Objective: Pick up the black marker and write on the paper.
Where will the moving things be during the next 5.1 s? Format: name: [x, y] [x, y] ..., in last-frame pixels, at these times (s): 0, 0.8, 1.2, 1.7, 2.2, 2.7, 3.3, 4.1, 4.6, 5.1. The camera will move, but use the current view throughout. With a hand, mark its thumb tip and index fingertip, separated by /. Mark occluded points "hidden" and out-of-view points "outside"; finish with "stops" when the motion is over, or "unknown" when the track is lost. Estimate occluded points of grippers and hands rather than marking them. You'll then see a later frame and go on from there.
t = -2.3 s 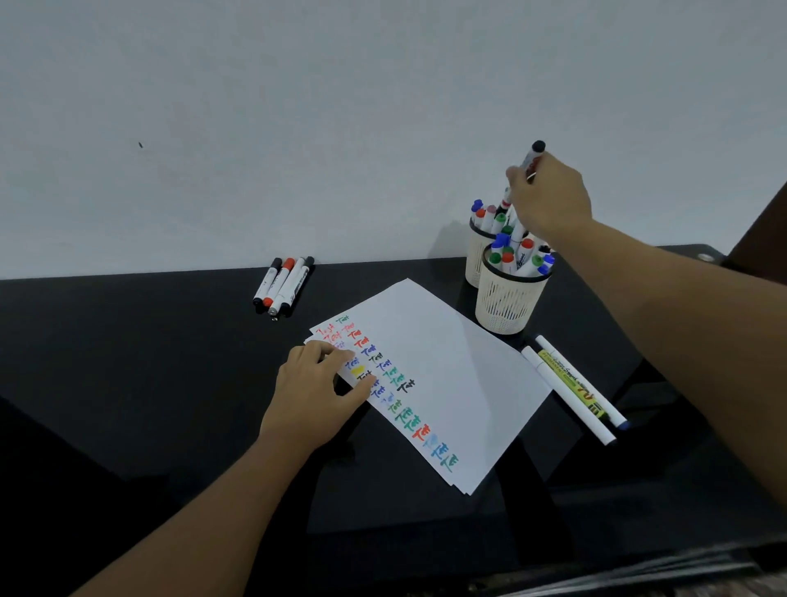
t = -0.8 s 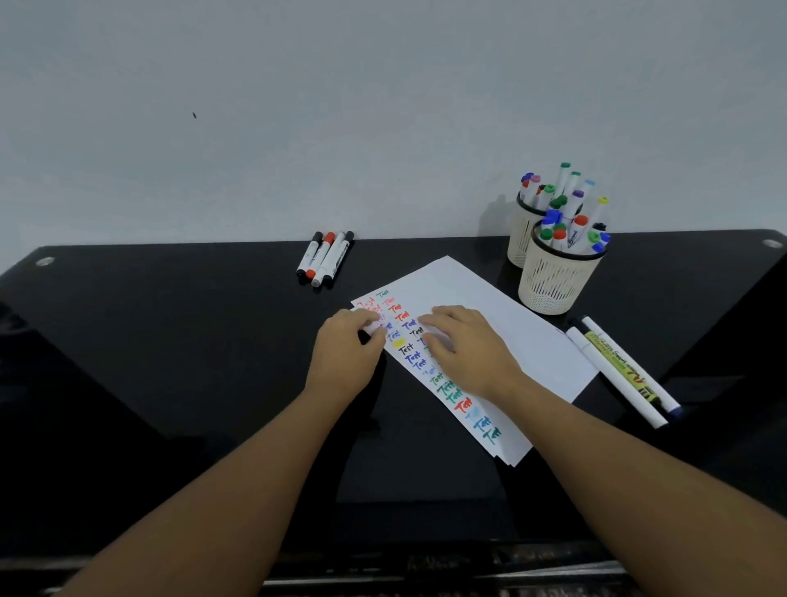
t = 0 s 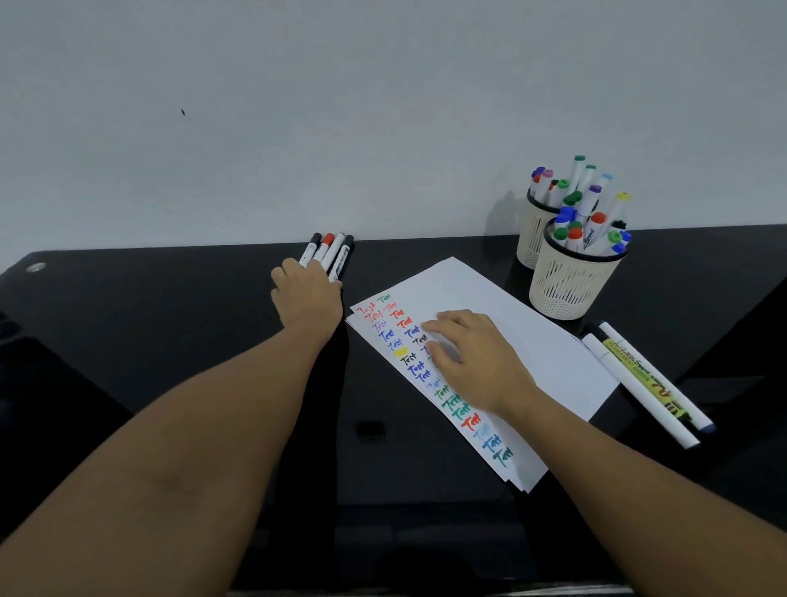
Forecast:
black marker: [339, 261] [439, 302] [460, 278] [466, 343] [484, 326] [533, 370] [521, 367] [527, 365] stops
left hand: [336, 279]/[316, 277] [411, 332]/[410, 338] [414, 325]/[398, 299] [423, 357]/[431, 330] [404, 347]/[398, 333] [407, 345]/[410, 323] stops
right hand: [427, 340]/[426, 316] [457, 274]/[441, 288] [450, 262]/[434, 264] [436, 336]/[439, 340] [484, 333]/[468, 309] [486, 370]/[486, 370] [476, 370]/[474, 375] [486, 366]/[485, 370] stops

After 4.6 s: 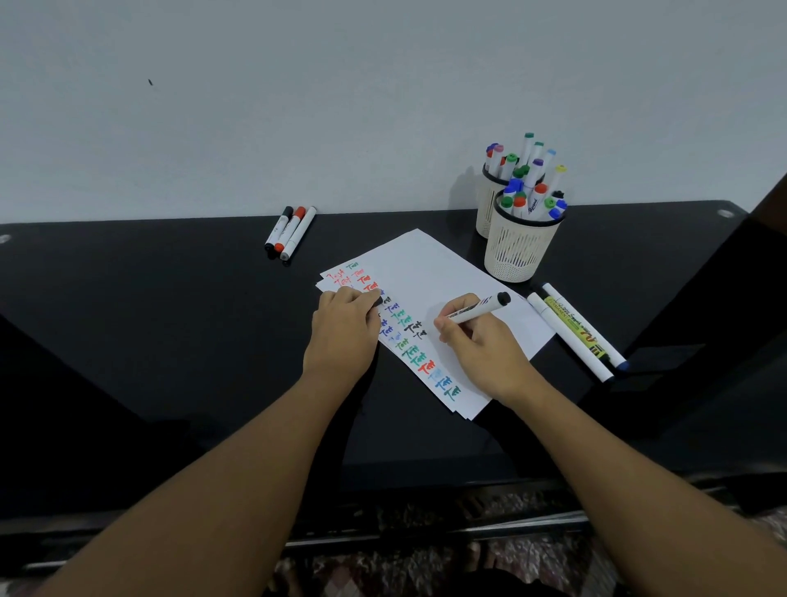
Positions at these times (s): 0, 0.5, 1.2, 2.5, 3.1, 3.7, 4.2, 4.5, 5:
black marker: [473, 311] [473, 310] [466, 295] [418, 301] [432, 281] [468, 178] [549, 120] [536, 136] [525, 149]
left hand: [371, 305]/[373, 286] [367, 305]/[372, 287] [369, 301]/[373, 286] [387, 310]/[376, 260] [386, 310]/[370, 300] stops
right hand: [442, 316]/[440, 319] [441, 314]/[441, 319] [451, 282]/[447, 258] [418, 305]/[386, 276] [433, 286]/[404, 257] [457, 192]/[470, 226] [548, 105]/[544, 124] [529, 127]/[543, 126] [513, 150]/[529, 151]

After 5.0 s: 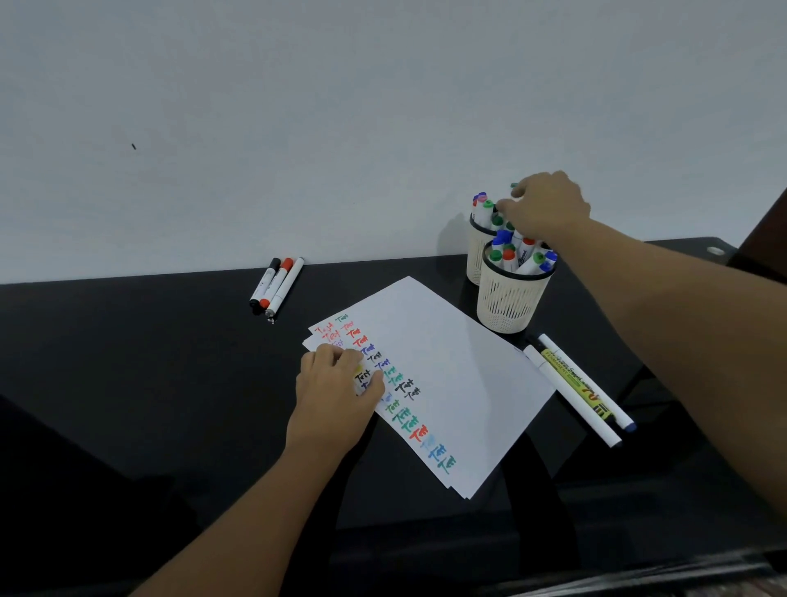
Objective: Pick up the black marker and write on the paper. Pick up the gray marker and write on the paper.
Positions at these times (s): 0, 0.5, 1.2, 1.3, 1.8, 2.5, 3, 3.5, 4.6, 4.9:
gray marker: [285, 287] [285, 287] [285, 287] [285, 287] [284, 285] [373, 322] [416, 357] [416, 351] [479, 375] [475, 378]
left hand: [375, 371]/[359, 354] [376, 369]/[358, 352] [334, 335]/[332, 329] [315, 316]/[308, 307] [280, 309]/[266, 313] [324, 347]/[325, 342] [358, 369]/[363, 351] [347, 368]/[340, 366] [384, 387]/[373, 362] [384, 386]/[373, 362]
right hand: [499, 201]/[516, 200] [415, 256]/[416, 259] [395, 356]/[392, 343] [396, 356]/[392, 341] [395, 355]/[392, 339] [389, 355]/[398, 318] [382, 360]/[375, 347] [408, 361]/[387, 328] [440, 384]/[441, 388] [437, 385]/[436, 390]

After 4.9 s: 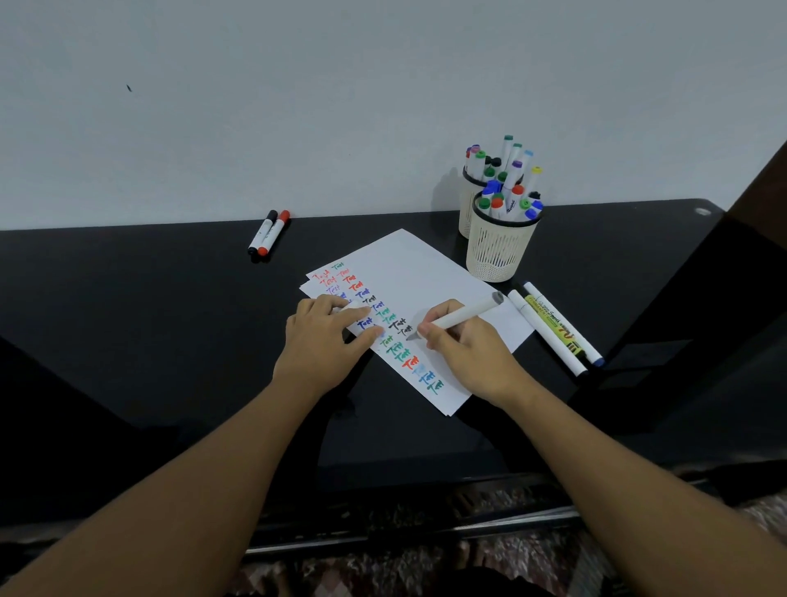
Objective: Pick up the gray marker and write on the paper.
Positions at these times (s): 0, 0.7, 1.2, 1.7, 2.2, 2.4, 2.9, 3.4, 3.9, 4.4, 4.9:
gray marker: [459, 316] [465, 314] [465, 314] [466, 312] [466, 313] [475, 313] [438, 312] [421, 310] [405, 314] [408, 316] [413, 308]
left hand: [375, 325]/[365, 305] [375, 325]/[365, 305] [375, 326]/[365, 306] [375, 326]/[365, 306] [370, 323]/[365, 308] [348, 320]/[360, 314] [341, 319]/[351, 297] [347, 313]/[354, 298] [357, 320]/[360, 298] [360, 323]/[349, 272] [376, 328]/[356, 310]
right hand: [423, 321]/[422, 326] [431, 317]/[431, 324] [432, 317]/[432, 323] [431, 316]/[432, 321] [432, 315]/[433, 322] [441, 305]/[436, 300] [437, 296]/[425, 267] [405, 309]/[398, 296] [391, 320]/[381, 301] [388, 315]/[368, 298] [391, 300]/[369, 281]

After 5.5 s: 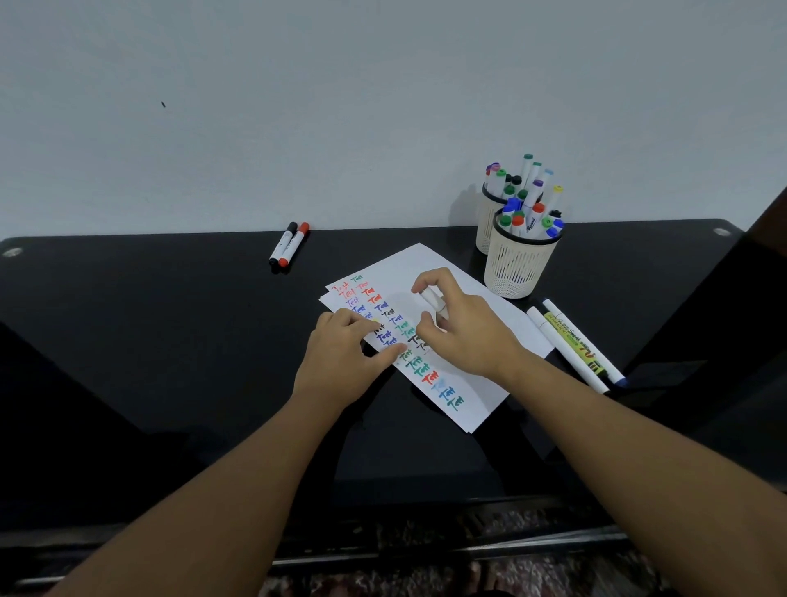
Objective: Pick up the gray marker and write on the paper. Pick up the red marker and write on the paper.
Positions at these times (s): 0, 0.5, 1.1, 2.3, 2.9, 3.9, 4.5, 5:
gray marker: [443, 310] [453, 300] [470, 271] [545, 157] [527, 172] stops
left hand: [399, 343]/[376, 320] [399, 344]/[376, 320] [398, 344]/[375, 319] [400, 330]/[379, 304] [400, 328]/[379, 304] [401, 329]/[380, 307] [325, 267]/[315, 255] [291, 261]/[293, 259]
right hand: [423, 312]/[417, 290] [441, 284]/[411, 286] [446, 271]/[444, 283] [544, 148]/[553, 146] [529, 156]/[536, 177] [406, 307]/[402, 293] [412, 308]/[407, 298] [410, 309]/[407, 299]

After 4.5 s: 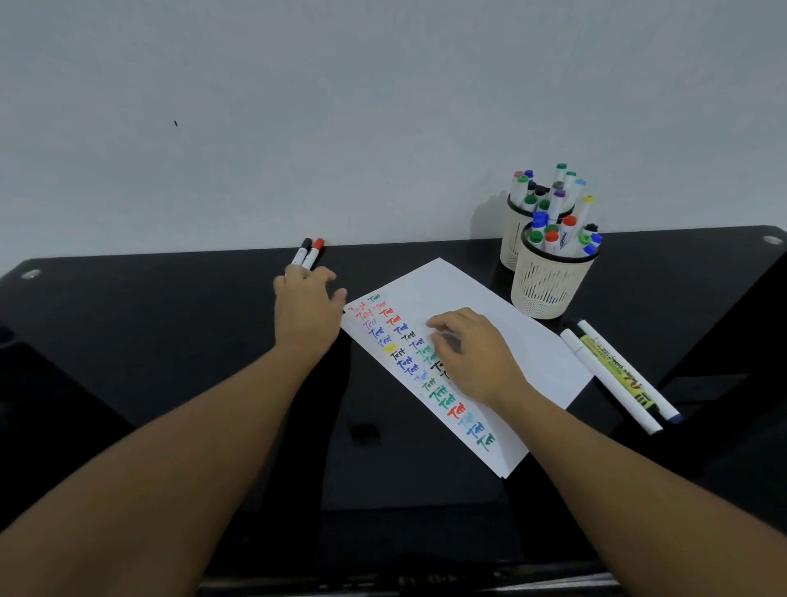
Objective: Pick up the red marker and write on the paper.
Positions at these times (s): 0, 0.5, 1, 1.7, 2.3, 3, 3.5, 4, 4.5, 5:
red marker: [311, 257] [314, 261] [329, 276] [436, 327] [485, 304] [472, 347] [473, 356] [474, 358] [491, 349] [514, 358]
left hand: [341, 288]/[331, 276] [305, 281]/[308, 279] [309, 291]/[310, 277] [418, 357]/[415, 330] [409, 337]/[396, 301] [420, 352]/[423, 323] [425, 357]/[429, 344] [424, 363]/[430, 348] [407, 357]/[398, 354] [410, 351]/[416, 333]
right hand: [435, 332]/[428, 320] [432, 333]/[429, 322] [433, 333]/[430, 322] [448, 304]/[447, 326] [460, 281]/[448, 286] [441, 342]/[446, 340] [438, 348]/[449, 346] [442, 351]/[461, 353] [485, 329]/[455, 332] [485, 351]/[473, 355]

